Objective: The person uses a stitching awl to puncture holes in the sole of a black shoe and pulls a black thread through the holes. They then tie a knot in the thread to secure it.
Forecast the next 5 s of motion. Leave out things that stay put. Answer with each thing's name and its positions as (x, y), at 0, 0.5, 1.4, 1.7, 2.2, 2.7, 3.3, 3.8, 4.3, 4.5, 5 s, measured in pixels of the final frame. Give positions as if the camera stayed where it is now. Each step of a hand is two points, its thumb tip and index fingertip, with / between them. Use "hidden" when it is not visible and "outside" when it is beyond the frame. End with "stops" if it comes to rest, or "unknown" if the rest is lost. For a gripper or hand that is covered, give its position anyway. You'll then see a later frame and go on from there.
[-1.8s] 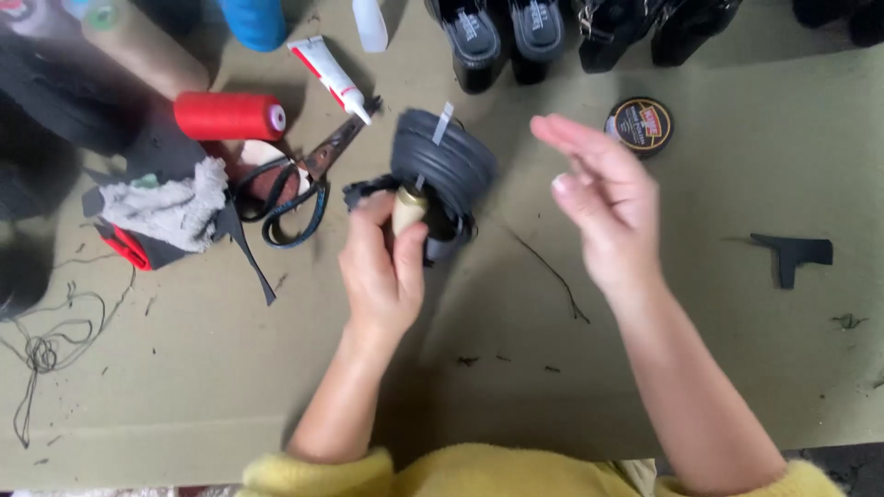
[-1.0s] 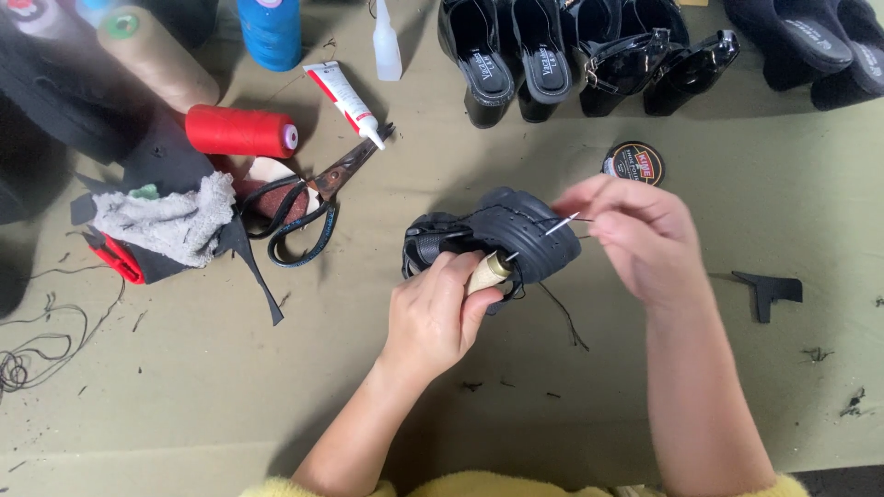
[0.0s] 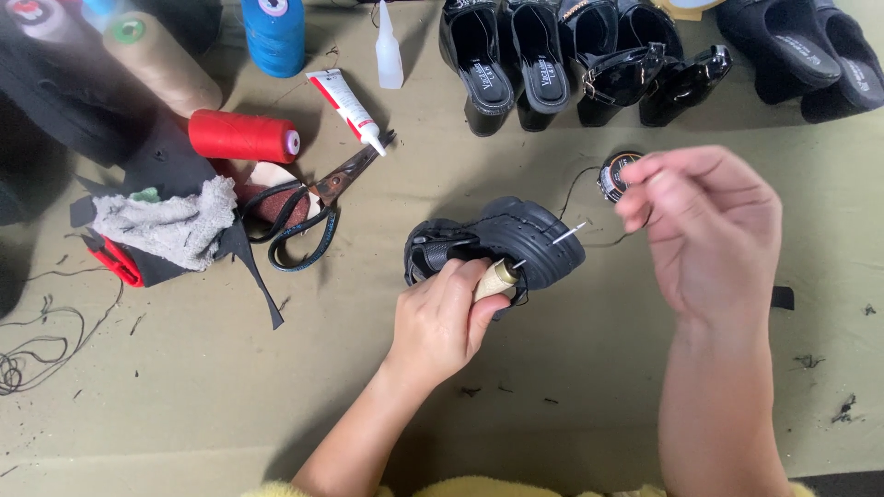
black sandal: (497, 248) (496, 248) (492, 244) (493, 242) (495, 240) (492, 216) (475, 237) (467, 184) (434, 178) (435, 171) (446, 166)
wooden-handled stitching awl: (504, 272) (505, 271) (498, 266) (497, 264) (497, 263) (498, 228) (507, 234) (471, 182) (442, 173) (449, 170) (462, 166)
black stitching thread: (608, 179) (590, 202) (584, 239) (586, 233) (577, 224) (567, 174) hidden hidden hidden hidden hidden
left hand: (495, 299)/(487, 268) (496, 301)/(488, 268) (491, 294)/(481, 261) (489, 293)/(479, 261) (496, 290)/(481, 258) (499, 259)/(476, 228) (511, 257)/(484, 239) (477, 221)/(456, 198) (451, 196)/(450, 229) (458, 194)/(462, 208) (472, 189)/(478, 214)
right hand: (651, 176)/(645, 175) (599, 227)/(600, 206) (581, 250)/(587, 230) (609, 235)/(605, 218) (594, 246)/(573, 239) (518, 207)/(567, 160) (528, 224)/(547, 185) (517, 91)/(493, 105) (487, 66)/(499, 141) (490, 62)/(489, 126) (505, 58)/(491, 108)

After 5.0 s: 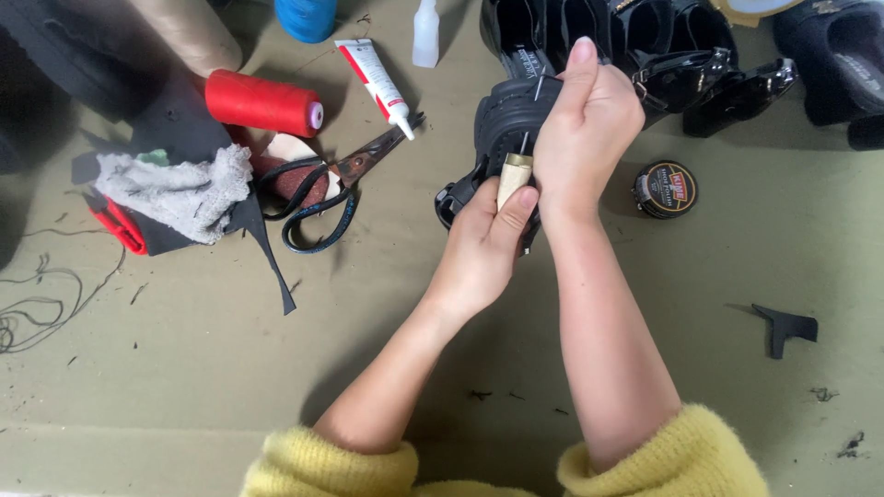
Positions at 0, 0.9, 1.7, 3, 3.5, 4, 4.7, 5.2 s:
wooden-handled stitching awl: (518, 162) (520, 164) (517, 169) (505, 176) (507, 177) (515, 180) (517, 187) (517, 190)
left hand: (529, 188)/(526, 213) (529, 193)/(519, 213) (526, 197)/(508, 218) (514, 204)/(500, 217) (512, 204)/(512, 222) (512, 205)/(522, 234) (516, 212)/(518, 239) (508, 212)/(521, 244)
right hand: (590, 48)/(556, 101) (599, 51)/(556, 88) (597, 54)/(552, 89) (578, 52)/(541, 93) (580, 49)/(542, 88) (594, 49)/(550, 90) (597, 55)/(557, 111) (598, 56)/(556, 103)

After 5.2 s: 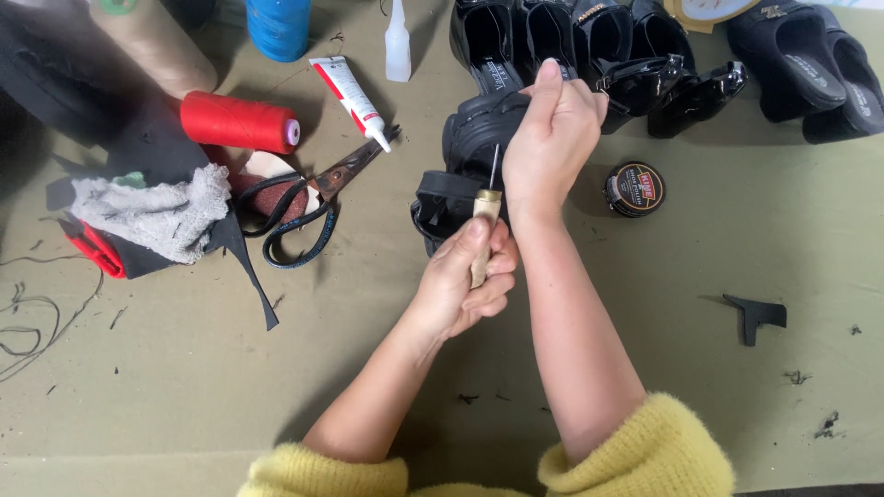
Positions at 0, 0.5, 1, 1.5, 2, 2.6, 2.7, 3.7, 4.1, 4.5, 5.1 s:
black sandal: (475, 171) (509, 187) (534, 198) (532, 197) (528, 196) (523, 198) (529, 199) (533, 198) (545, 193) (542, 199) (535, 198)
wooden-handled stitching awl: (488, 197) (510, 221) (532, 238) (509, 237) (497, 238) (498, 245) (507, 245) (504, 249) (518, 290) (497, 304) (460, 303)
black stitching thread: hidden hidden (631, 169) (625, 181) (614, 182) (607, 189) (614, 190) (611, 188) (557, 205) (544, 209) (520, 213)
left hand: (480, 219)/(495, 249) (508, 247)/(516, 259) (529, 269)/(538, 269) (519, 268)/(492, 264) (508, 271)/(482, 265) (510, 274)/(485, 271) (520, 278)/(499, 274) (517, 277)/(487, 282) (518, 311)/(502, 341) (506, 331)/(489, 344) (471, 330)/(446, 327)
right hand: (555, 68)/(520, 113) (547, 180)/(559, 144) (575, 190)/(607, 142) (560, 191)/(583, 170) (550, 188)/(573, 168) (551, 195)/(570, 182) (552, 194)/(572, 179) (569, 195)/(583, 180) (601, 174)/(596, 169) (589, 182)/(591, 169) (579, 187)/(586, 164)

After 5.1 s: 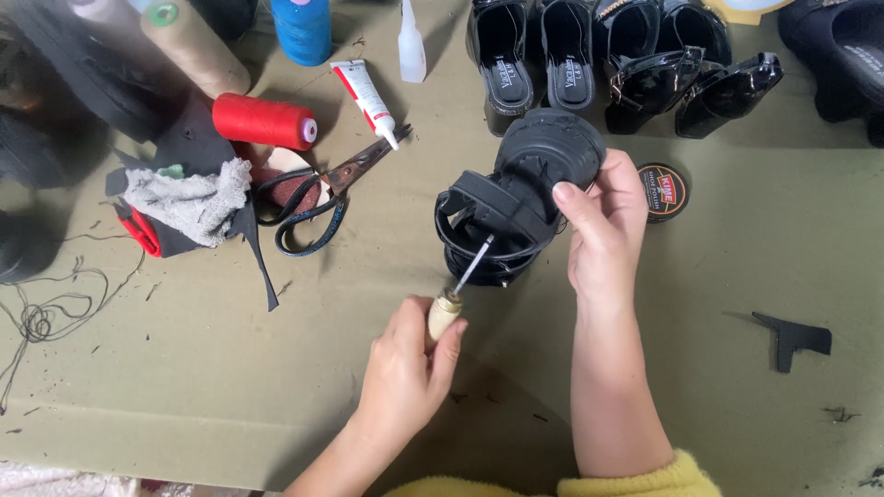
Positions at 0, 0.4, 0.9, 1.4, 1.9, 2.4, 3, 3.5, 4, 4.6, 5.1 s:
black sandal: (519, 197) (520, 201) (507, 207) (492, 215) (487, 215) (481, 223) (486, 220) stops
wooden-handled stitching awl: (449, 301) (425, 270) (432, 308) (424, 288) (422, 288) (428, 292) stops
black stitching thread: (514, 214) (490, 198) (474, 222) (447, 247) (442, 249) (447, 254) (448, 253) (449, 251) (453, 250) (479, 239) (493, 228)
left hand: (456, 329)/(434, 324) (433, 304)/(412, 314) (433, 347)/(409, 351) (428, 325)/(401, 340) (427, 324)/(398, 342) (432, 327)/(404, 342) (436, 326)/(409, 338) (434, 322)/(409, 334) stops
right hand: (562, 187)/(574, 164) (556, 200)/(582, 167) (532, 216)/(568, 150) (513, 233)/(544, 162) (508, 237)/(536, 165) (505, 247)/(528, 171) (511, 240)/(533, 164) stops

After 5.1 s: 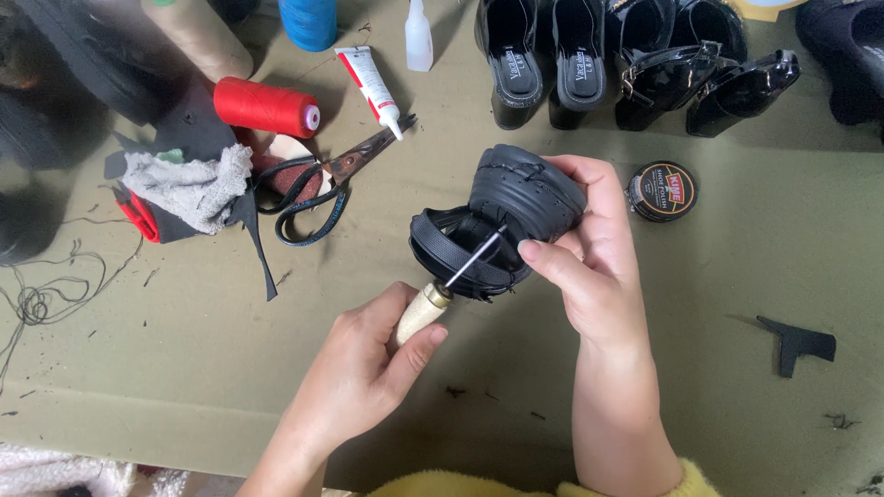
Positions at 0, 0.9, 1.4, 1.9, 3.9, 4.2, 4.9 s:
black sandal: (497, 222) (428, 326) (455, 339) (478, 328) (481, 328) (431, 330) (407, 366)
wooden-handled stitching awl: (438, 294) (313, 247) (444, 242) (490, 281) (470, 292) (362, 301) (360, 345)
black stitching thread: (500, 232) (533, 287) (546, 307) (577, 302) hidden hidden (578, 289)
left hand: (439, 329)/(416, 336) (345, 264)/(333, 258) (449, 266)/(437, 270) (491, 295)/(484, 288) (475, 303)/(465, 291) (392, 307)/(382, 310) (386, 352)/(377, 355)
right hand: (524, 246)/(549, 169) (502, 289)/(507, 262) (545, 308)/(543, 317) (583, 279)/(577, 302) unknown

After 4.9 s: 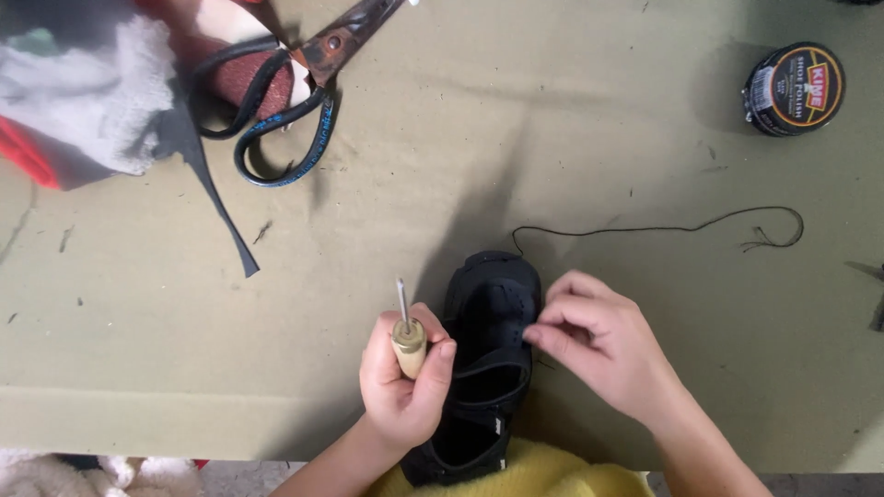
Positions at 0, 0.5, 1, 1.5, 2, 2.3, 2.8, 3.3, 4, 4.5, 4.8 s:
black sandal: (479, 362) (480, 344) (487, 337) (487, 336) (477, 342) (470, 387) (479, 490) outside (595, 465) (602, 436) (606, 435)
wooden-handled stitching awl: (409, 334) (390, 345) (388, 332) (389, 326) (381, 327) (341, 397) outside outside outside (563, 470) outside
black stitching thread: (677, 229) (677, 229) (677, 229) (677, 229) (677, 229) (677, 229) (666, 254) (603, 328) (658, 299) (665, 284) (664, 310)
left hand: (447, 342)/(436, 347) (432, 338)/(426, 343) (432, 335)/(425, 333) (432, 330)/(429, 329) (425, 333)/(420, 333) (403, 391)/(390, 390) outside outside outside (596, 493)/(562, 484) outside
right hand: (528, 331)/(546, 345) (532, 375)/(554, 399) (557, 383)/(579, 404) (542, 394)/(585, 401) (688, 337)/(645, 333) (532, 273)/(509, 251) (560, 405)/(524, 383) outside/(585, 393) (636, 461)/(670, 364) (612, 469)/(676, 412) (628, 449)/(696, 396)

